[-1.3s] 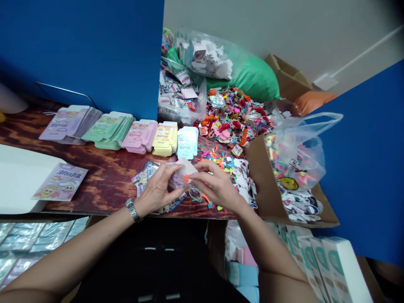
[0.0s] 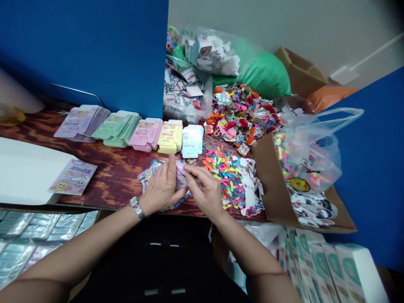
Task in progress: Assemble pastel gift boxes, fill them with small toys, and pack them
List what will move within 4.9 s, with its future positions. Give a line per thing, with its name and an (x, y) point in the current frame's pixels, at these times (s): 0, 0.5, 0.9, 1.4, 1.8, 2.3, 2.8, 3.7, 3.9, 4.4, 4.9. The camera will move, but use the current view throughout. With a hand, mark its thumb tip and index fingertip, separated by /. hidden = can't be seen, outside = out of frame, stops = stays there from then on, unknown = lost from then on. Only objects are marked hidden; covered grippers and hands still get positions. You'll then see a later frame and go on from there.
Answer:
lilac gift box: (180, 175) (178, 176) (107, 177) (91, 187) stops
lilac gift box: hidden hidden hidden (80, 114) (80, 111) (151, 150) (168, 166) (170, 172) (171, 173) (172, 172) (170, 166)
left hand: (185, 184)/(173, 154) (184, 186)/(171, 154) (122, 180)/(100, 152) (94, 123)/(60, 110) (98, 119)/(59, 110) (156, 164)/(143, 138) (170, 176)/(166, 150) (168, 181)/(167, 153) (169, 181)/(169, 154) (169, 182)/(169, 155) (170, 181)/(175, 154)
right hand: (188, 177)/(182, 169) (185, 186)/(186, 168) (177, 174)/(177, 156) (172, 177)/(164, 165) (173, 179)/(166, 168) (162, 167)/(159, 152) (176, 161)/(172, 158) (178, 176)/(175, 159) (173, 180)/(173, 160) (180, 177)/(174, 166) (182, 170)/(182, 162)

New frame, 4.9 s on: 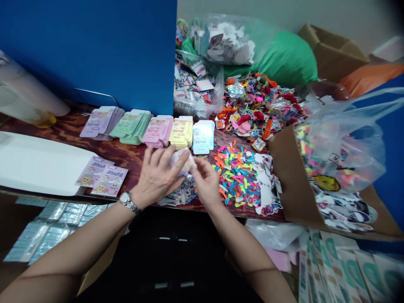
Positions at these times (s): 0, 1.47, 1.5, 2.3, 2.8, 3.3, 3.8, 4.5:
lilac gift box: (182, 162) (177, 168) (177, 168) (183, 167) (191, 169) (192, 173) stops
printed picture card: hidden (190, 163) (191, 163) (187, 164) (194, 166) (196, 170) stops
left hand: (181, 177)/(186, 150) (183, 177)/(172, 161) (183, 177)/(173, 161) (190, 177)/(186, 156) (195, 179)/(191, 157) (196, 182)/(192, 160) (197, 183)/(193, 160) (200, 185)/(196, 161)
right hand: (193, 166)/(193, 158) (203, 165)/(197, 154) (201, 165)/(194, 155) (229, 164)/(223, 156) (251, 159)/(250, 153) (260, 167)/(260, 165) (268, 161)/(265, 155) (246, 174)/(243, 169)

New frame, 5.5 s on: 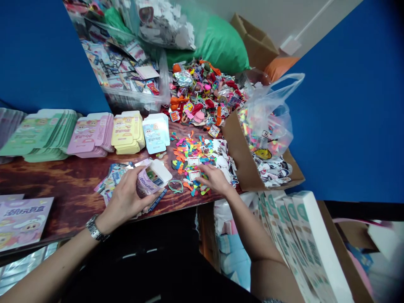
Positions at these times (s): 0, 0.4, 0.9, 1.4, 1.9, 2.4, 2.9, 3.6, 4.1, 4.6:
lilac gift box: (151, 178) (153, 180) (162, 176) (150, 171) (150, 168) (150, 167) (153, 164) (136, 180) stops
small white ticket: (194, 175) (193, 177) (174, 170) hidden hidden hidden hidden hidden hidden hidden
orange keychain toy: hidden hidden hidden hidden (213, 127) (211, 127) (186, 126) (129, 171) (132, 170) hidden
left hand: (158, 190)/(147, 165) (160, 190)/(150, 165) (160, 185)/(158, 164) (158, 181)/(148, 157) (156, 180)/(146, 155) (155, 178)/(147, 155) (164, 176)/(151, 154) (149, 185)/(138, 164) (148, 187)/(135, 161) (149, 188)/(141, 166)
right hand: (198, 176)/(198, 168) (196, 172)/(196, 172) (181, 171)/(178, 172) (177, 184)/(178, 181) (199, 145)/(195, 144) (200, 127)/(202, 125) (195, 129)/(196, 125) (149, 177)/(143, 171) (145, 188)/(142, 174) (151, 176)/(143, 164)

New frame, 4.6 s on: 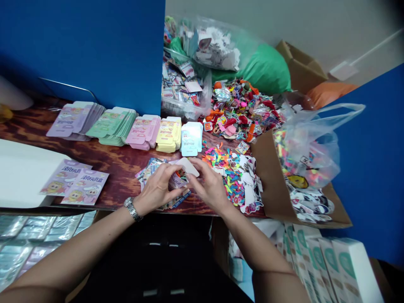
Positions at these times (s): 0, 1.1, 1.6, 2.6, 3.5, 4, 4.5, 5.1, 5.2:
lilac gift box: (181, 175) (171, 176) (84, 179) (90, 190) stops
lilac gift box: hidden hidden (65, 119) (129, 139) (165, 173) (166, 166) (160, 170) (159, 170) (161, 173)
dark glossy card: hidden hidden hidden hidden hidden hidden hidden (189, 158) (178, 162)
left hand: (182, 186)/(182, 165) (173, 187)/(166, 158) (106, 189)/(91, 165) (134, 152)/(113, 127) (167, 181)/(160, 151) (172, 188)/(145, 143) (163, 183)/(155, 159) (165, 179)/(155, 162) (168, 181)/(159, 162)
right hand: (189, 175)/(186, 163) (177, 187)/(174, 168) (165, 188)/(160, 171) (156, 170)/(152, 150) (172, 174)/(164, 166) (182, 164)/(182, 156) (175, 181)/(177, 157) (206, 160)/(204, 153) (196, 164)/(193, 156)

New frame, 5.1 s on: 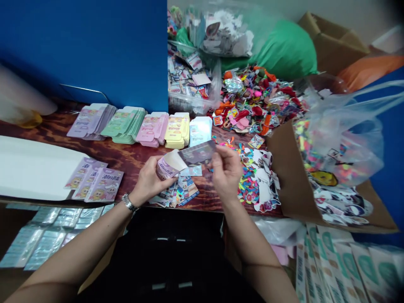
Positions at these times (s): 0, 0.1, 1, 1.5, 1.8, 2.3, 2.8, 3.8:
lilac gift box: (169, 166) (170, 169) (185, 169) (199, 168) (211, 168) (203, 164) (204, 166) (210, 169)
dark glossy card: (198, 153) (187, 158) (186, 167) hidden hidden hidden hidden hidden
pink toy with red strap: hidden hidden hidden hidden hidden (249, 119) (245, 122) (256, 109)
left hand: (175, 175)/(164, 158) (178, 177)/(168, 158) (187, 179)/(182, 158) (197, 178)/(196, 156) (201, 176)/(207, 156) (204, 174)/(200, 152) (202, 177)/(202, 154) (210, 181)/(208, 155)
right hand: (215, 155)/(213, 148) (205, 160)/(202, 152) (230, 167)/(231, 166) (231, 161)/(230, 164) (216, 166)/(214, 168) (230, 138)/(227, 136) (252, 117)/(249, 120) (262, 103)/(266, 108)

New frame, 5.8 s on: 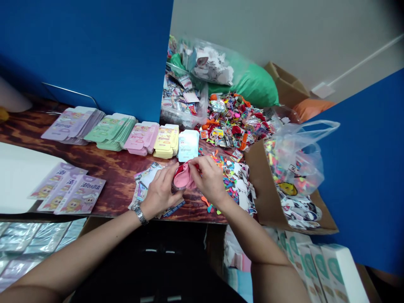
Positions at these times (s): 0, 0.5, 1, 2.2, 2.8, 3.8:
pink toy with red strap: (182, 177) (174, 181) (179, 165) (176, 170) hidden hidden
left hand: (180, 186)/(180, 164) (179, 186)/(175, 161) (178, 186)/(174, 162) (179, 188)/(172, 164) (181, 192)/(179, 167) (179, 189)/(170, 160)
right hand: (191, 164)/(188, 166) (178, 186)/(179, 179) (183, 192)/(178, 179) (181, 187)/(177, 176) (183, 189)/(178, 179) (186, 182)/(177, 172)

